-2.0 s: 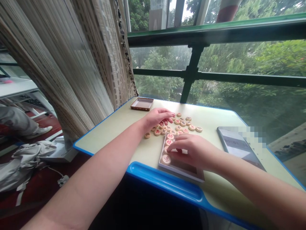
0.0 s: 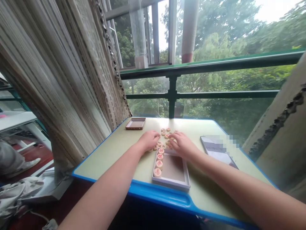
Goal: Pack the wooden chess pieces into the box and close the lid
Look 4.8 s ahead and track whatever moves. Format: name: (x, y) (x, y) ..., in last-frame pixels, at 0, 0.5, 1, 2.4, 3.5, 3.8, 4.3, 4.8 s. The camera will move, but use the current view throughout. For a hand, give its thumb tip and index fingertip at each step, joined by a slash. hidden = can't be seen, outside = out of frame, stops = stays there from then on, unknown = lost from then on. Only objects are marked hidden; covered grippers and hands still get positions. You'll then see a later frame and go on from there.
left hand: (159, 136)/(162, 136) (151, 137)/(156, 135) (154, 132)/(156, 133) (156, 136)/(158, 139) (161, 146)/(163, 150) (164, 150)/(164, 151) (162, 148)/(163, 149) (162, 152)/(165, 152)
right hand: (171, 139)/(168, 138) (174, 140)/(177, 131) unknown

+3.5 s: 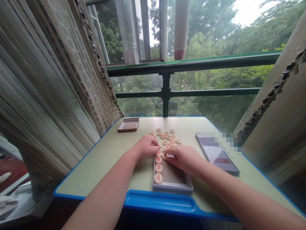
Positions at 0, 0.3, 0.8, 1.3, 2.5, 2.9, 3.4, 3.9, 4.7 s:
left hand: (157, 148)/(160, 152) (161, 152)/(161, 153) (159, 150)/(160, 150) (160, 154)/(162, 153) (155, 139)/(158, 140) (155, 137)/(157, 137) (145, 132)/(148, 131) (149, 134)/(153, 133) (153, 138)/(152, 134)
right hand: (167, 157)/(166, 157) (168, 158)/(166, 156) (169, 157)/(165, 156) (170, 156)/(166, 155) (183, 144)/(172, 144) (178, 142)/(172, 141) (177, 141)/(170, 141) (179, 143)/(173, 144) unknown

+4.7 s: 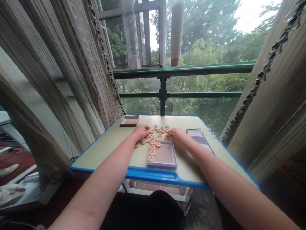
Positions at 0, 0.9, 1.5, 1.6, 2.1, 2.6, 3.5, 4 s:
round wooden chess piece with red character: hidden hidden hidden hidden (172, 135) (159, 143) stops

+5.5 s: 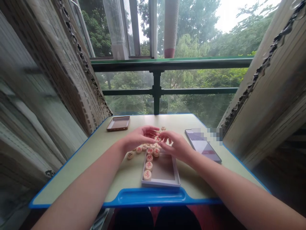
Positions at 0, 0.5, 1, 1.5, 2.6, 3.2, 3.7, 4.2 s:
round wooden chess piece with red character: (157, 139) (161, 144) (158, 163) (156, 162) (157, 160) (157, 160) hidden hidden
round wooden chess piece with red character: hidden hidden hidden hidden hidden (166, 137) (156, 159) (156, 159)
left hand: (156, 143)/(160, 130) (155, 138)/(157, 130) (151, 132)/(150, 134) (151, 132)/(149, 134) (154, 135)/(148, 141) (149, 130)/(145, 137) stops
right hand: (160, 143)/(158, 138) (161, 146)/(160, 141) (161, 168)/(162, 161) (159, 164)/(163, 162) (165, 142)/(162, 143) (164, 138)/(165, 137) (156, 163)/(156, 161) (156, 164)/(157, 161)

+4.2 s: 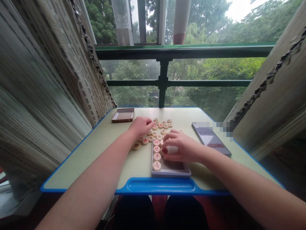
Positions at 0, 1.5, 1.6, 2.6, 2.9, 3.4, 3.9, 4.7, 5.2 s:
round wooden chess piece with red character: hidden hidden hidden (170, 133) (172, 165) (171, 161) (172, 160) (171, 164) (167, 162)
left hand: (155, 123)/(150, 129) (157, 127)/(157, 130) (157, 128)/(157, 130) (150, 129)/(156, 130) stops
right hand: (165, 156)/(165, 153) (169, 133)/(167, 138) (169, 132)/(168, 138) (170, 136)/(169, 133) (176, 166)/(173, 162) (177, 161)/(174, 163) (174, 165)/(176, 160) (174, 167)/(175, 162) (171, 166)/(172, 162)

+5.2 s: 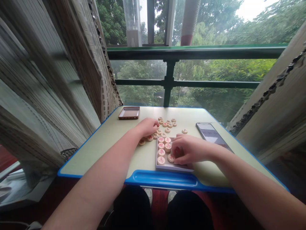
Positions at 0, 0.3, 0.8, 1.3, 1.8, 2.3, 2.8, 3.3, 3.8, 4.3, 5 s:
round wooden chess piece with red character: hidden hidden hidden (168, 124) (173, 131) (169, 153) stops
left hand: (157, 127)/(159, 127) (157, 127)/(160, 127) (158, 127)/(160, 126) (169, 124)/(168, 119) (171, 127)/(173, 123) (164, 122)/(167, 121) (161, 122)/(164, 121) (157, 118)/(160, 118) (170, 127)/(167, 129) stops
right hand: (175, 161)/(176, 157) (173, 158)/(176, 156) (172, 155)/(177, 153) (174, 132)/(171, 124) (175, 135)/(174, 130) (173, 158)/(171, 151) (172, 158)/(172, 152) (171, 155)/(171, 144) (175, 125)/(176, 127) (175, 124)/(175, 129) (179, 124)/(178, 126)

